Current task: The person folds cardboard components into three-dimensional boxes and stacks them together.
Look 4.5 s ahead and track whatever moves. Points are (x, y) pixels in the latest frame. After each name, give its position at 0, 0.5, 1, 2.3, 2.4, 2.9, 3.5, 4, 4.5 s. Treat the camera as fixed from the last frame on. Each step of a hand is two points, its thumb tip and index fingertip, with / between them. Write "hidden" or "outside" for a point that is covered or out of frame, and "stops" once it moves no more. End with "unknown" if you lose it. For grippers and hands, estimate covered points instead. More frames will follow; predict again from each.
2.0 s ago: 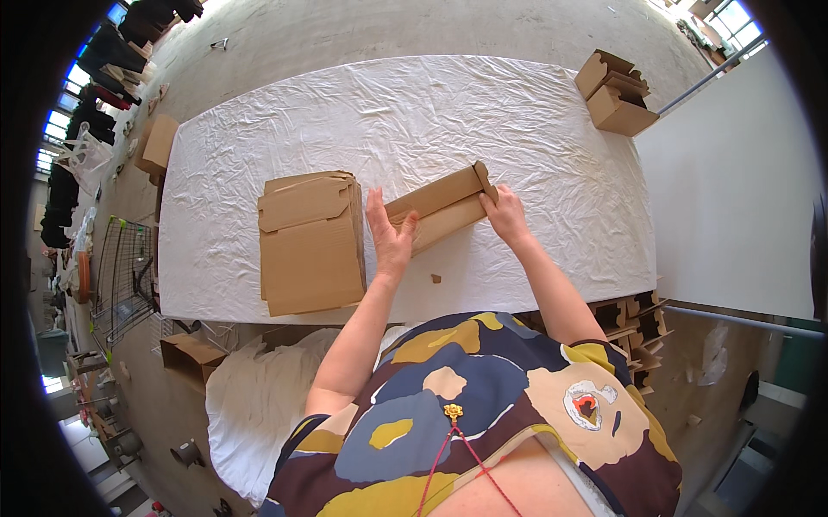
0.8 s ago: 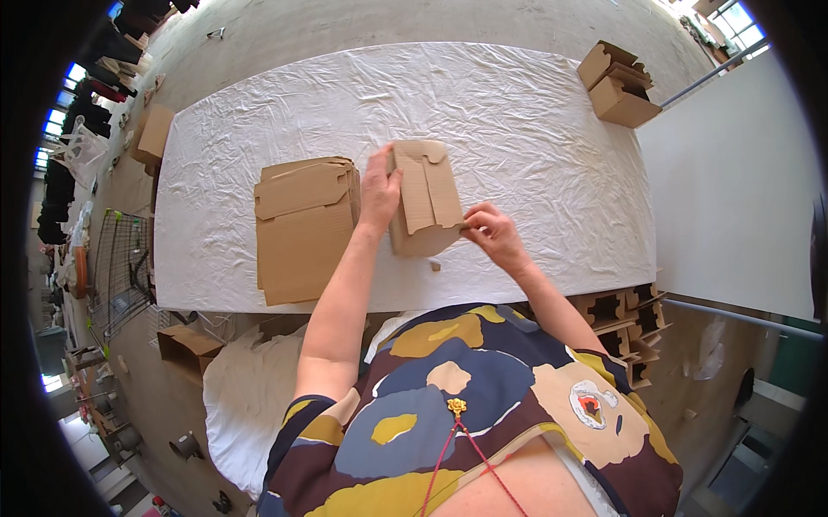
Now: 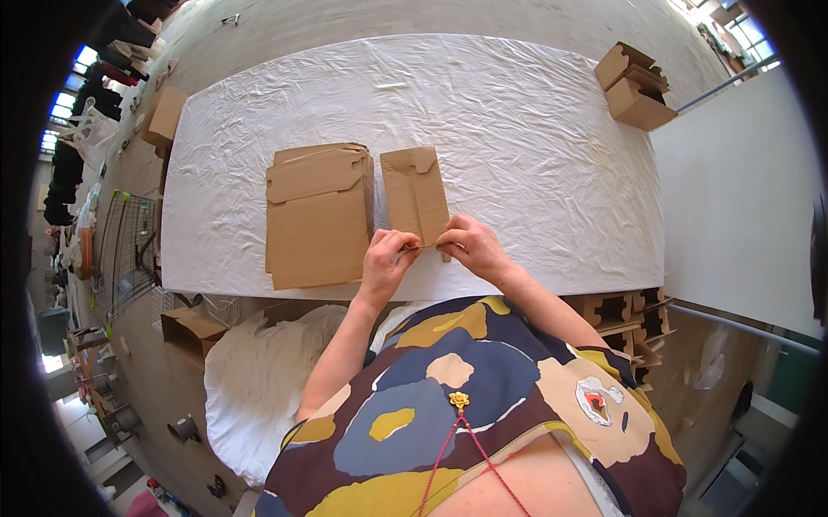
brown cardboard box: (415, 198) (417, 198) (431, 195) (431, 188) (430, 189) (425, 193) (435, 193) (437, 193) (444, 192)
left hand: (420, 252)/(417, 241) (413, 233)/(383, 201) (424, 231)/(403, 204) (431, 239)/(439, 225) (428, 238)/(437, 228) (422, 245)/(416, 238) (428, 250)/(428, 240) (427, 249)/(427, 245) (451, 255)/(449, 244)
right hand: (442, 249)/(442, 243) (441, 232)/(449, 197) (448, 226)/(455, 199) (455, 213)/(456, 203) (452, 222)/(452, 217) (447, 233)/(433, 213) (445, 233)/(437, 220) (440, 245)/(430, 232) (455, 245)/(444, 237)

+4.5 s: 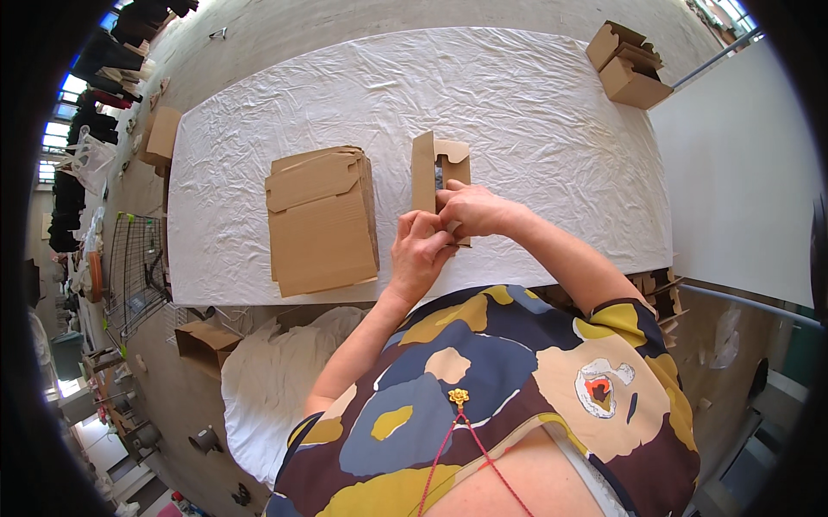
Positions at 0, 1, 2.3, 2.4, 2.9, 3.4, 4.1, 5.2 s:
brown cardboard box: (441, 187) (431, 187) (440, 192) (440, 191) (440, 195) (440, 191) (451, 170) (470, 216)
left hand: (453, 250)/(450, 239) (437, 227)/(429, 208) (428, 226)/(433, 203) (427, 223)/(433, 199) (430, 212)/(410, 175) (424, 204)/(413, 179) (420, 194)/(423, 186) (421, 216)/(416, 181)
right hand: (457, 240)/(445, 233) (454, 238)/(445, 223) (449, 234)/(445, 208) (446, 235)/(444, 209) (441, 185)/(451, 146) (432, 198)/(434, 162) (509, 167)/(500, 163) (492, 173)/(502, 148)

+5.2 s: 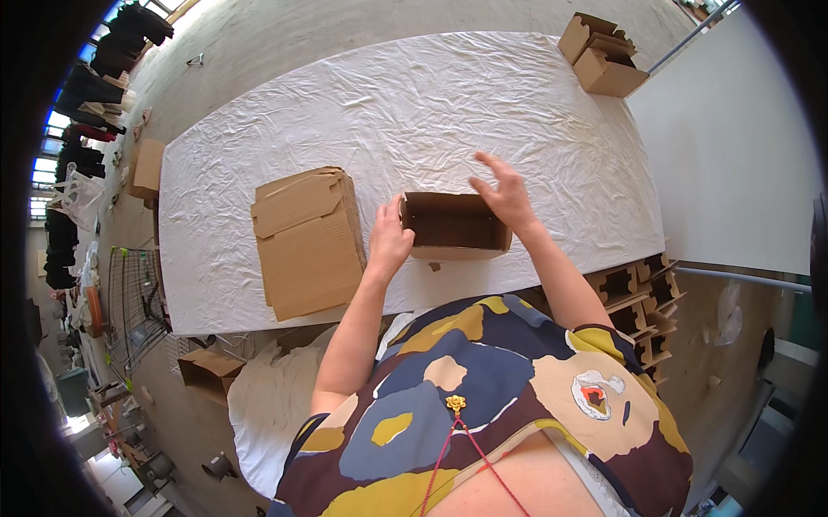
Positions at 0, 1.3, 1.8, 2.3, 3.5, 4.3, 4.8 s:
left hand: (406, 229)/(399, 195) (421, 214)/(414, 208) (425, 208)/(411, 198) (406, 224)/(397, 207) (426, 224)/(410, 205) (445, 229)/(434, 194) (416, 228)/(412, 194)
right hand: (472, 180)/(481, 154) (489, 204)/(489, 197) (485, 202)/(497, 186) (487, 204)/(496, 188) (479, 224)/(489, 193) (486, 213)/(487, 202) (485, 213)/(486, 196)

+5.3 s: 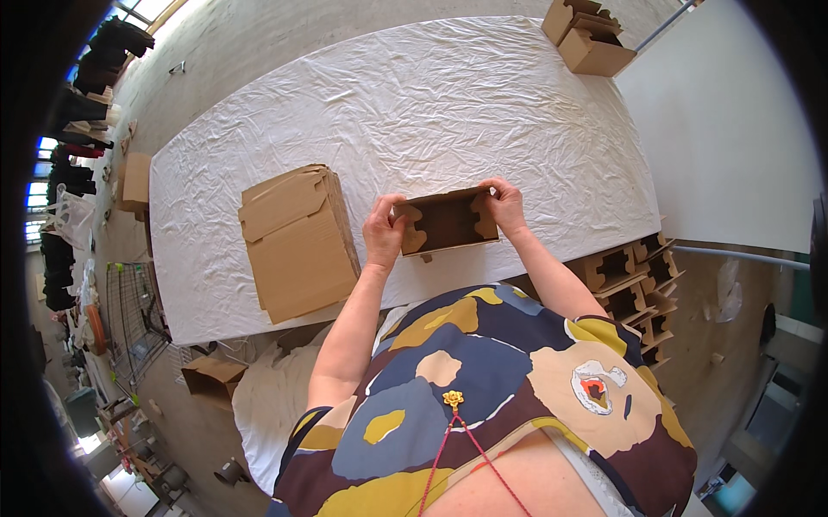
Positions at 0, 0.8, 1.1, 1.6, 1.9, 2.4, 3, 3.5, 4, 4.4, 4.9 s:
left hand: (404, 219)/(402, 201) (409, 221)/(410, 206) (412, 224)/(410, 211) (406, 210)/(402, 193) (409, 213)/(406, 197) (429, 253)/(423, 246) (419, 223)/(390, 192) (407, 216)/(390, 194) (400, 208)/(381, 190) (400, 213)/(385, 196) (384, 207)/(369, 192)
right hand: (482, 196)/(478, 187) (478, 199)/(473, 188) (487, 205)/(474, 191) (470, 203)/(468, 189) (467, 204)/(465, 195) (467, 204)/(464, 195) (471, 197)/(469, 191) (472, 197)/(473, 192) (464, 217)/(472, 178) (462, 255)/(453, 201) (462, 241)/(450, 193)

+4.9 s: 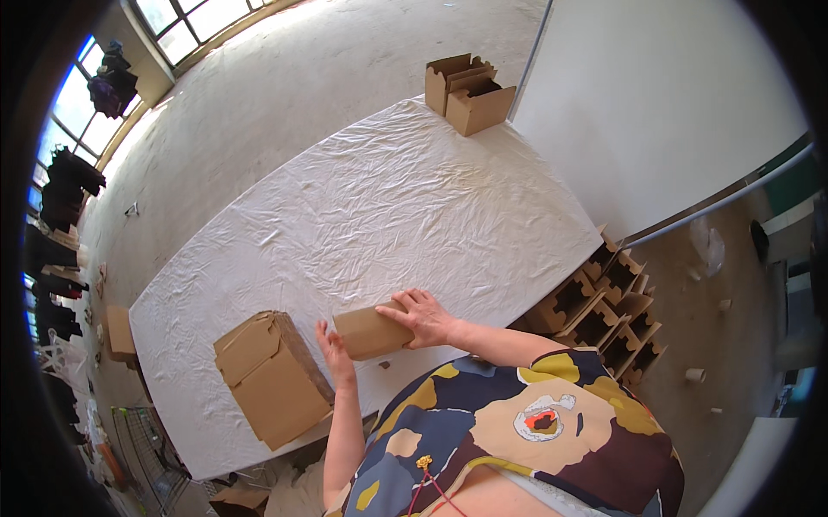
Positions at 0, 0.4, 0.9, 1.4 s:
brown cardboard box: (374, 331) (492, 167) (514, 139) (509, 131)
left hand: (331, 333)/(317, 321) (351, 336)/(336, 327) (367, 341)/(350, 331) (376, 341)/(360, 328)
right hand: (408, 341)/(380, 306) (498, 183)/(524, 166) (512, 132)/(541, 145) (505, 123)/(531, 131)

